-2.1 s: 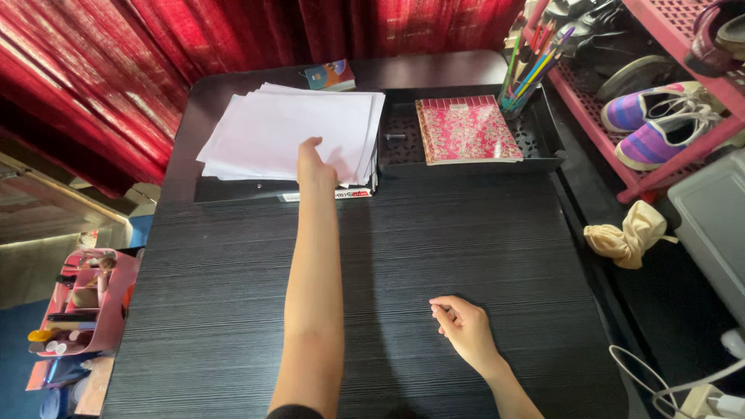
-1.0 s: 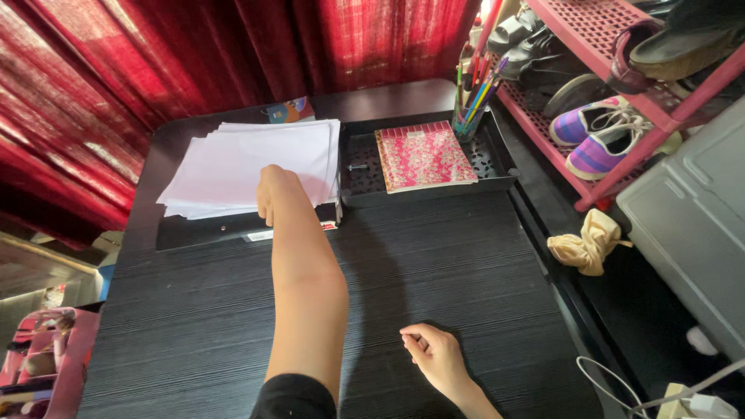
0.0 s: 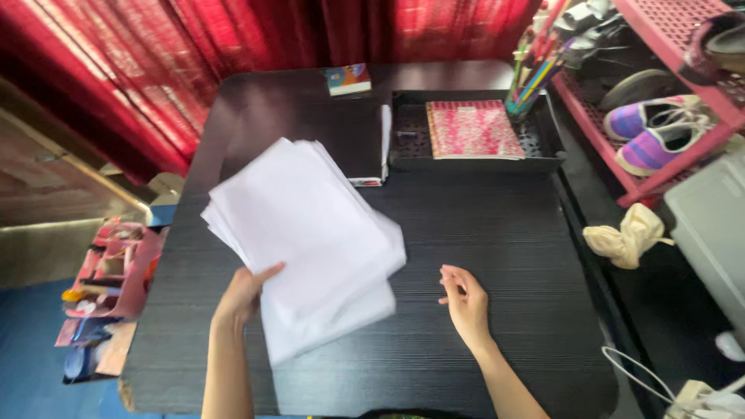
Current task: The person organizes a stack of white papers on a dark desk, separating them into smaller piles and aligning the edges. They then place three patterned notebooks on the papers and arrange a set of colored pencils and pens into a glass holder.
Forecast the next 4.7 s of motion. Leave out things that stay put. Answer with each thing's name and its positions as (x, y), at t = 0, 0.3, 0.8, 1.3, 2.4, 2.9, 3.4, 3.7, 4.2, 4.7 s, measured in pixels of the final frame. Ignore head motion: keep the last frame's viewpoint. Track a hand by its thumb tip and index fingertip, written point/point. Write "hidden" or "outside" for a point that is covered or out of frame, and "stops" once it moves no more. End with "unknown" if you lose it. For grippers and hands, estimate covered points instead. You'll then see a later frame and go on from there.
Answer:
stack of white papers: (305, 242) (329, 298) (389, 298) (367, 303) (373, 292) (346, 291) (362, 287) (365, 290) (355, 281) (361, 281)
left hand: (278, 268)/(275, 265) (283, 300)/(284, 292) (305, 288)/(304, 287) (285, 274)/(291, 274) (297, 256)/(265, 226) (351, 272)/(312, 248) (403, 274)/(380, 239) (400, 285)/(375, 258) (374, 259)/(365, 229) (413, 288)/(406, 259)
right hand: (443, 276)/(440, 266) (383, 290)/(399, 261) (475, 280)/(484, 275) (449, 290)/(456, 285) (515, 283)/(542, 251) (468, 279)/(488, 247) (502, 285)/(529, 258) (513, 297)/(540, 266) (508, 285)/(531, 254) (498, 205)/(509, 196)

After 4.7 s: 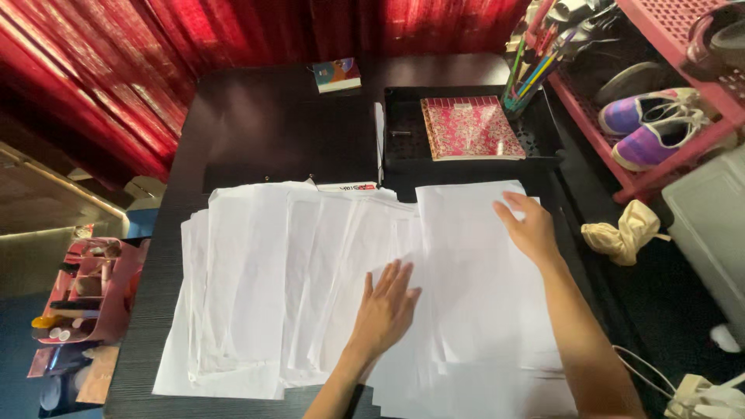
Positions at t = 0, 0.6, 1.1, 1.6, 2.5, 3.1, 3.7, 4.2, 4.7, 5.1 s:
pink floral notebook: (471, 128) (475, 147) (393, 293) (497, 265) (479, 266) stops
brown patterned notebook: hidden hidden (365, 276) (315, 323) (273, 319) stops
dark green floral notebook: hidden hidden (368, 262) (339, 278) (329, 289) stops
left hand: (416, 293)/(408, 264) (356, 295)/(312, 273) (346, 305)/(340, 288) (240, 328)/(266, 330) (472, 393)/(454, 399) (469, 416)/(462, 402) outside/(477, 387) (467, 410)/(453, 401) (471, 396)/(471, 378) (464, 376)/(483, 351)
right hand: (497, 205)/(506, 195) (486, 166)/(474, 174) (449, 332)/(435, 336) (543, 282)/(526, 279) outside outside outside outside outside outside/(382, 402)

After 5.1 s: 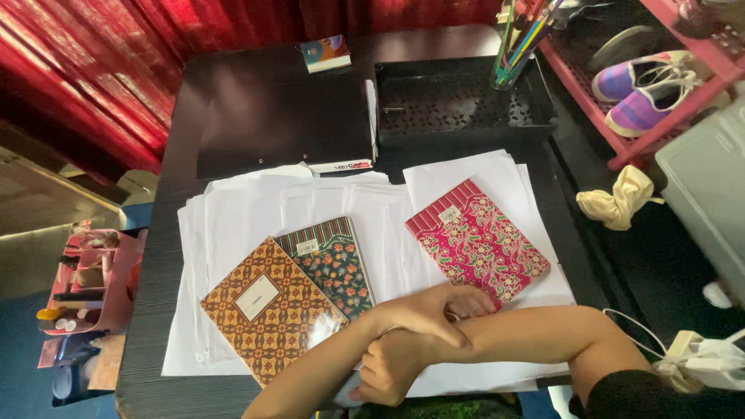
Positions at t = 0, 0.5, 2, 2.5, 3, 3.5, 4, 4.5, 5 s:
bunch of colored pencils and pens: (520, 41) (520, 41) (518, 33) (541, 12) (378, 215) (357, 226) (345, 239) stops
left hand: (462, 345)/(480, 322) (445, 301)/(444, 296) (350, 237)/(355, 235) (343, 214)/(356, 211) (369, 237)/(372, 229) (343, 252)/(325, 232) (300, 243)/(294, 230) (452, 358)/(450, 323) (459, 367)/(458, 350)
right hand: (359, 394)/(384, 376) (357, 360)/(386, 342) (505, 24)/(523, 18) outside (377, 200)/(375, 197) (405, 195)/(399, 195) (448, 203)/(445, 185) (427, 266)/(417, 258) (403, 291)/(398, 285)

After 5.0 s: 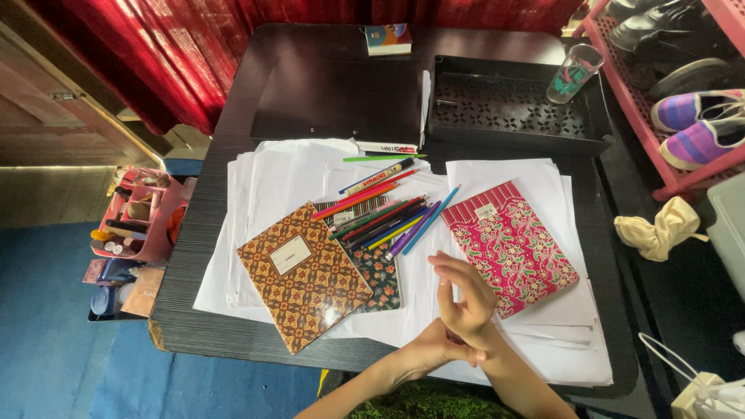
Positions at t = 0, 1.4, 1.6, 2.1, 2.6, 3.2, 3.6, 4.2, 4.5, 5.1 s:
clear printed glass: (574, 74) (574, 74) (574, 74) (574, 74) (568, 74) (490, 133) (453, 147) (449, 136) stops
left hand: (483, 357)/(481, 342) (494, 325)/(484, 319) (511, 310)/(493, 283) (589, 182)/(576, 170) (579, 136)/(574, 152) (554, 258)/(537, 239) (513, 242)/(505, 232) (516, 278)/(497, 276) (506, 278)/(495, 274) (468, 269)/(457, 275)
right hand: (444, 272)/(441, 265) (481, 215)/(478, 209) (513, 198)/(511, 190) (601, 83)/(629, 61) (559, 81)/(570, 72) (495, 150)/(497, 146) (459, 158)/(461, 151) (487, 184)/(497, 166) (473, 188)/(476, 186) (447, 195)/(448, 212)

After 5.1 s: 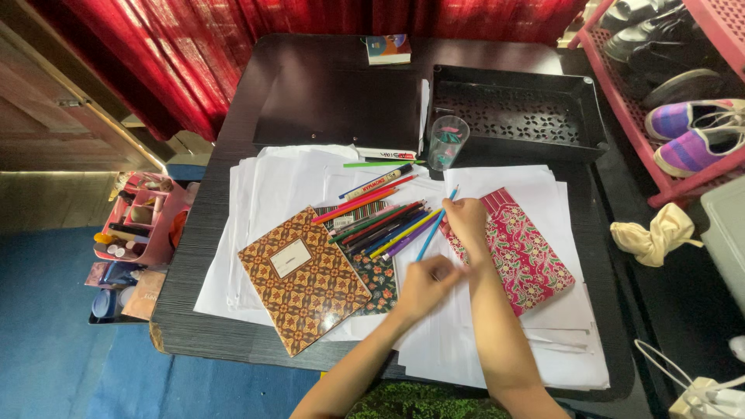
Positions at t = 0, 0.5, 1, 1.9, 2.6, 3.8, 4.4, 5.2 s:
left hand: (465, 271)/(454, 277) (411, 254)/(407, 234) (412, 254)/(406, 246) (382, 246)/(379, 227) (384, 257)/(387, 226) (411, 255)/(403, 251) (436, 273)/(430, 262) (377, 235)/(372, 219)
right hand: (445, 199)/(446, 216) (440, 208)/(440, 224) (430, 216)/(429, 231) (513, 120)/(511, 115) (400, 216)/(401, 214) (449, 183)/(459, 183) (429, 269)/(428, 251) (462, 265)/(470, 261)

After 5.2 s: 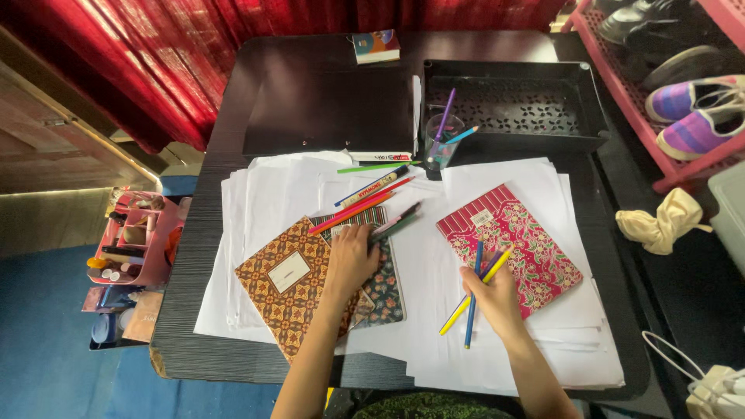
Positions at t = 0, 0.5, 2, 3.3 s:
bunch of colored pencils and pens: (380, 221) (432, 256) (468, 102) (451, 128)
left hand: (375, 244)/(369, 228) (406, 271)/(409, 259) (393, 267)/(401, 274) (410, 239)/(391, 208)
right hand: (464, 270)/(472, 266) (444, 266)/(444, 252) (464, 73)/(469, 82) (517, 157)/(567, 117)

